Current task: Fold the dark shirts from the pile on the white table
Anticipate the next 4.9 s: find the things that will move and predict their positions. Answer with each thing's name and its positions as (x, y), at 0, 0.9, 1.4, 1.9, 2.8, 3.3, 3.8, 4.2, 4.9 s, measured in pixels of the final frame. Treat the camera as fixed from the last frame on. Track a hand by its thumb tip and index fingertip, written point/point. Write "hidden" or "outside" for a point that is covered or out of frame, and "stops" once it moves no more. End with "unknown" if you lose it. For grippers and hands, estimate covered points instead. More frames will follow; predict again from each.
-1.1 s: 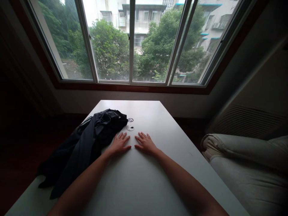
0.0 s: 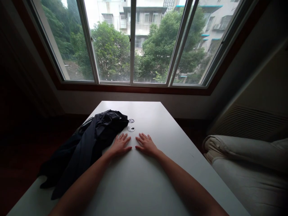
navy polo shirt with white trim: (87, 145) (82, 146) (84, 144) (127, 161) (132, 148) (129, 150) (132, 150) (133, 153) (125, 145)
pile of black shirts: (71, 150) (71, 150) (71, 150) (71, 150) (71, 150) (79, 142) (84, 138) stops

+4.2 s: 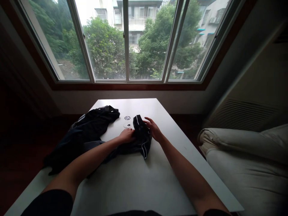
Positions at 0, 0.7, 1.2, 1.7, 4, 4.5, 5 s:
navy polo shirt with white trim: (128, 147) (121, 142) (124, 147) (123, 145) hidden hidden (132, 160)
left hand: (135, 138)/(135, 133) (107, 124)/(109, 123) (122, 132)/(126, 130) (121, 127)/(121, 128) unknown
right hand: (148, 123)/(145, 119) (143, 129)/(144, 130) (141, 139)/(139, 136) (141, 147)/(142, 144) unknown

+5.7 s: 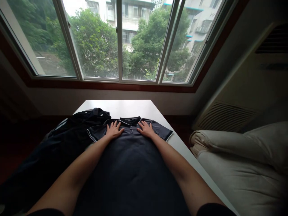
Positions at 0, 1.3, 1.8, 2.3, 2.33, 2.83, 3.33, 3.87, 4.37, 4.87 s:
navy polo shirt with white trim: (131, 162) (131, 162) (131, 162) (131, 162) (131, 162) (131, 162) (131, 162) (131, 162) (135, 150) (133, 157)
left hand: (124, 129)/(120, 123) (122, 197)/(131, 173) (127, 203)/(136, 184) (120, 132)/(119, 125) (121, 131)/(119, 124) (123, 126)/(120, 120) (122, 120)/(118, 117) (130, 135)/(131, 128) unknown
right hand: (137, 129)/(139, 123) (153, 172)/(149, 159) (162, 182)/(156, 168) (151, 131)/(150, 125) (150, 130)/(150, 124) (149, 126)/(151, 122) (151, 125)/(152, 121) (163, 121)/(164, 120) (166, 125)/(167, 126) (156, 118)/(157, 119)

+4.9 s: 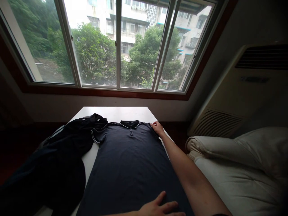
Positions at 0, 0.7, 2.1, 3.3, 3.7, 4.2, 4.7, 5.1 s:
left hand: outside outside (112, 123)/(112, 124) (123, 145)/(123, 138) (135, 196)/(141, 172) outside/(141, 199) outside/(131, 214) outside
right hand: (152, 125)/(153, 125) (147, 133)/(147, 130) (146, 136)/(145, 133) (148, 135)/(148, 131) (157, 147)/(155, 141) (166, 183)/(160, 169) (188, 209)/(180, 190) outside/(192, 215)

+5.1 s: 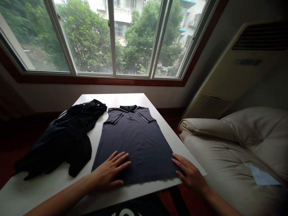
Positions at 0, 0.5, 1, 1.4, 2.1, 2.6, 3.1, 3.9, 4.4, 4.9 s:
navy polo shirt with white trim: (133, 138) (133, 138) (133, 140) (134, 141) (133, 142) (133, 143) (137, 140) (131, 139) (125, 140) (123, 139)
left hand: (121, 184)/(131, 163) (129, 176)/(136, 159) (129, 180)/(137, 162) (130, 177)/(137, 163) (132, 178)/(139, 168) (170, 191)/(176, 180) (184, 179)/(183, 174) (147, 169)/(154, 164) (145, 173)/(148, 168) (142, 173)/(144, 173)
right hand: (176, 172)/(170, 160) (179, 171)/(174, 164) (181, 171)/(177, 164) (181, 162)/(178, 160) (173, 156)/(174, 157) (173, 151)/(172, 151) (174, 135)/(173, 136) (147, 112)/(148, 110) (138, 108)/(138, 105) (133, 107)/(132, 107)

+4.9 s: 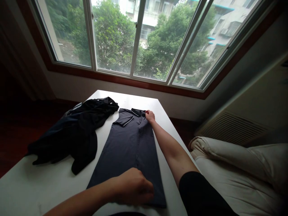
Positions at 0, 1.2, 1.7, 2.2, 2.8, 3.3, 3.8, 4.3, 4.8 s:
left hand: (149, 200)/(151, 199) (154, 202)/(160, 183) (142, 124)/(141, 119) unknown
right hand: (146, 113)/(145, 112) (144, 113)/(145, 114) (147, 112)/(146, 114) (146, 111)/(147, 113) (143, 114)/(141, 114) (140, 117)/(140, 113) (139, 117)/(141, 113) (143, 119)/(143, 115) (145, 145)/(144, 135)

